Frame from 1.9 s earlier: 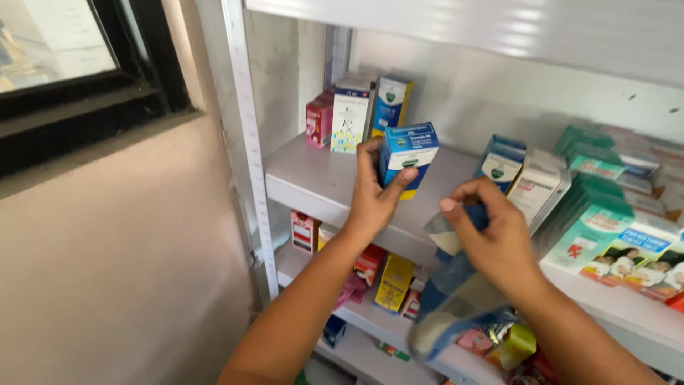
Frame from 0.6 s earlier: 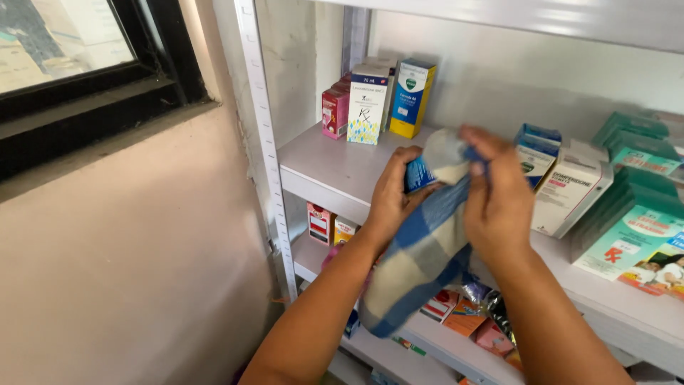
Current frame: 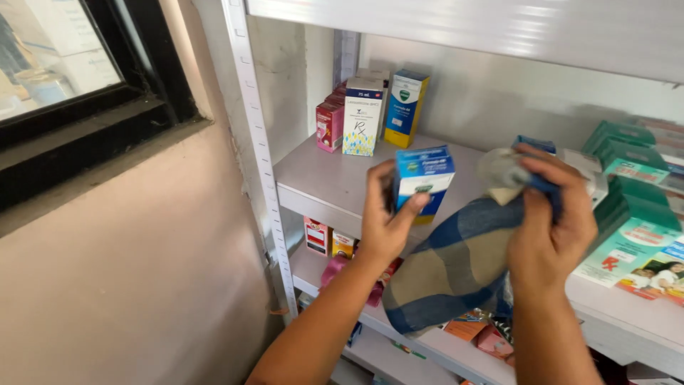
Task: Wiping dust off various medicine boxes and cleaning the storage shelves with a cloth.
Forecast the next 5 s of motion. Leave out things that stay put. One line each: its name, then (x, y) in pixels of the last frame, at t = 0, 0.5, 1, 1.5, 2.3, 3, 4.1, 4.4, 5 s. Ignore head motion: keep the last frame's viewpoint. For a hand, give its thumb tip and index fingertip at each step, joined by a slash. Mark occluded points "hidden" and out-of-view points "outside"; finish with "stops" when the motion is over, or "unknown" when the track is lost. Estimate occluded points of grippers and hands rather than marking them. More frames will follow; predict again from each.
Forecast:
blue and yellow Vicks box: (423, 185) (416, 250) (429, 310) (422, 281) (447, 338) (432, 326) (442, 296) (421, 326) (380, 271)
blue and beige checked cloth: (460, 257) (419, 329) (463, 384) (466, 339) (476, 359) (459, 345) (473, 312) (478, 301) (439, 373)
left hand: (426, 196)/(403, 165) (403, 254)/(397, 231) (411, 290)/(410, 246) (421, 303)/(395, 260) (475, 368)/(461, 301) (426, 319)/(421, 276) (477, 373)/(402, 290) (470, 348)/(424, 282) (366, 282)/(362, 237)
right hand: (530, 194)/(520, 172) (429, 311)/(430, 280) (465, 316)/(486, 255) (450, 337)/(481, 302) (497, 307)/(469, 278) (458, 317)/(463, 271) (470, 331)/(477, 294) (477, 335)/(457, 311) (457, 364)/(455, 293)

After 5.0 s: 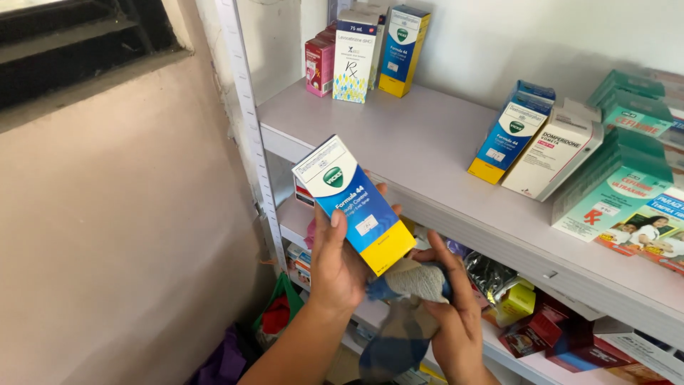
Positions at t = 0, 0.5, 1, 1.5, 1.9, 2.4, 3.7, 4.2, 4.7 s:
blue and yellow Vicks box: (354, 205) (367, 223) (376, 225) (380, 217) (423, 129) (434, 111) (468, 114) (497, 116) (471, 118)
blue and beige checked cloth: (406, 310) (392, 337) (402, 335) (401, 325) (446, 269) (456, 265) (455, 255) stops
left hand: (336, 212)/(340, 173) (341, 210)/(389, 182) (360, 208)/(405, 201) (376, 215)/(406, 188) (420, 161)/(409, 102) (432, 139)/(427, 94) (469, 112)/(467, 82) (503, 94)/(516, 108) (474, 87)/(488, 43)
right hand: (424, 302)/(431, 237) (427, 290)/(407, 265) (442, 273)/(410, 270) (448, 269)/(421, 267) (472, 212)/(473, 198) (458, 176)/(461, 171) (462, 177)/(482, 155) (457, 181)/(485, 157) (457, 183)/(467, 164)

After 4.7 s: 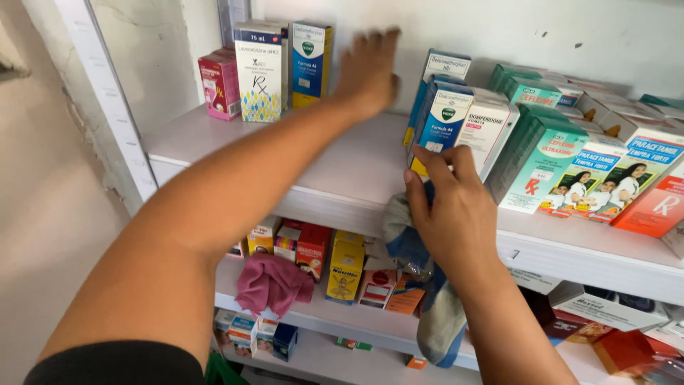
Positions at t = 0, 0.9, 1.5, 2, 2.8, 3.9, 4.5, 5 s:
blue and yellow Vicks box: (311, 65) (314, 79) (364, 161) (334, 294) (288, 328) (294, 313) (271, 257) (271, 255)
blue and beige checked cloth: (427, 273) (354, 223) (359, 271) (396, 337) (289, 375) (331, 328) (317, 328) (264, 360)
left hand: (391, 78)/(394, 29) (283, 60)/(308, 24) (333, 166)/(326, 123) (323, 321)/(316, 277) (288, 358)/(276, 293) (241, 301)/(256, 250) (247, 292)/(213, 243) (225, 282)/(237, 237)
right hand: (410, 175)/(416, 150) (312, 117)/(345, 72) (361, 179)/(382, 138) (423, 292)/(431, 257) (290, 353)/(265, 322) (345, 311)/(345, 255) (311, 329)/(330, 275) (268, 360)/(272, 271)

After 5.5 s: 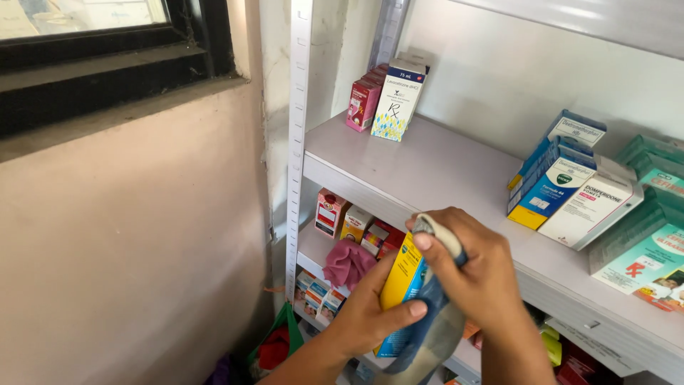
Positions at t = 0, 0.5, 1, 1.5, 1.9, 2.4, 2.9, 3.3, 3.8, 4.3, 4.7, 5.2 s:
blue and yellow Vicks box: (405, 291) (384, 251) (400, 253) (422, 280) (393, 253) (404, 257) (417, 278) (491, 262) (550, 192) (531, 132) (530, 106) (532, 95)
blue and beige checked cloth: (436, 310) (404, 322) (442, 311) (453, 301) (421, 308) (424, 319) (455, 317) (448, 363) (515, 297) (555, 284) (530, 267) (518, 227)
left hand: (421, 308)/(421, 253) (369, 247)/(375, 214) (372, 238)/(406, 240) (391, 247)/(432, 264) (376, 236)/(414, 222) (386, 238)/(429, 231) (369, 262)/(402, 238) (473, 280)/(457, 250) (528, 230)/(512, 177) (503, 154)/(500, 119) (507, 123)/(505, 93) (519, 114)/(512, 87)
right hand: (424, 237)/(421, 222) (403, 290)/(423, 251) (427, 308)/(442, 271) (471, 286)/(484, 243) (444, 271)/(451, 233) (447, 277)/(451, 241) (470, 318)/(462, 295) (460, 317)/(486, 279) (530, 244)/(581, 207) (521, 193)/(533, 176) (467, 178)/(477, 164) (522, 149)/(531, 134)

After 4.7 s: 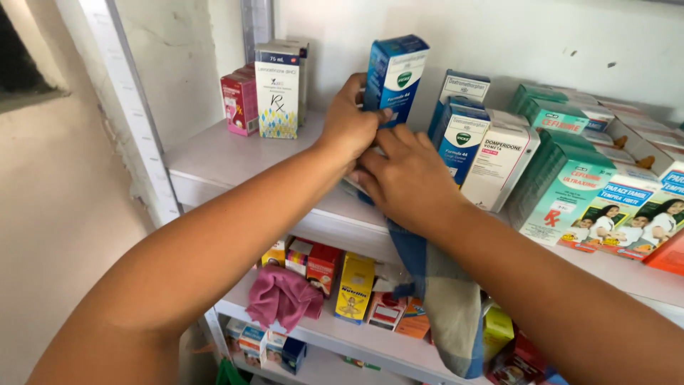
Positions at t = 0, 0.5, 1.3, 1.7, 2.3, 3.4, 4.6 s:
blue and yellow Vicks box: (460, 93) (460, 93) (453, 97) (458, 93) (416, 122) stops
blue and yellow Vicks box: (394, 86) (403, 74) (438, 86) (456, 74) hidden (447, 90) (447, 90)
blue and beige checked cloth: (438, 278) (413, 233) (413, 233) (413, 233) (413, 233) (348, 253) (203, 338)
white Rx medicine box: (278, 92) (278, 92) (278, 92) (278, 92) (278, 92) (273, 114) (113, 351)
left hand: (390, 111)/(379, 79) (402, 99)/(389, 72) (431, 104)/(432, 83) (444, 69)/(449, 93) (415, 69)/(412, 56) (272, 145)/(256, 80) (145, 379)/(13, 321)
right hand: (356, 183)/(363, 164) (405, 137)/(408, 118) (457, 69)/(461, 64) (468, 68)/(481, 75) (427, 84)/(423, 74) (371, 172)/(358, 156) (256, 283)/(251, 250)

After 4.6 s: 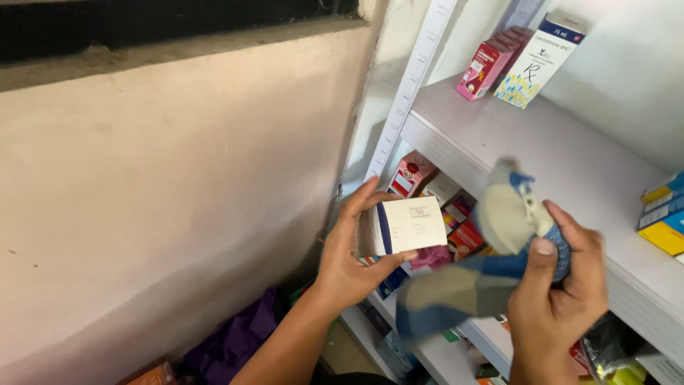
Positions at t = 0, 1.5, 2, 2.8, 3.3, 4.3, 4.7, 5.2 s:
blue and beige checked cloth: (492, 257) (458, 320) (450, 369) (588, 352) (594, 370) (468, 383) (442, 369) (466, 381)
white Rx medicine box: (404, 227) (468, 245) (596, 309) (588, 310) (542, 358) (535, 297) (532, 289) (548, 270)
left hand: (410, 256)/(371, 177) (474, 233)/(446, 171) (589, 337)/(573, 231) (600, 367)/(527, 255) (565, 375)/(555, 326) (559, 327)/(505, 222) (556, 336)/(482, 229) (538, 326)/(513, 231)
right hand: (533, 240)/(542, 213) (498, 308)/(528, 284) (494, 341)/(515, 314) (522, 342)/(608, 332) outside/(596, 320) (534, 282)/(500, 262) (494, 294)/(472, 274) (506, 303)/(474, 295)

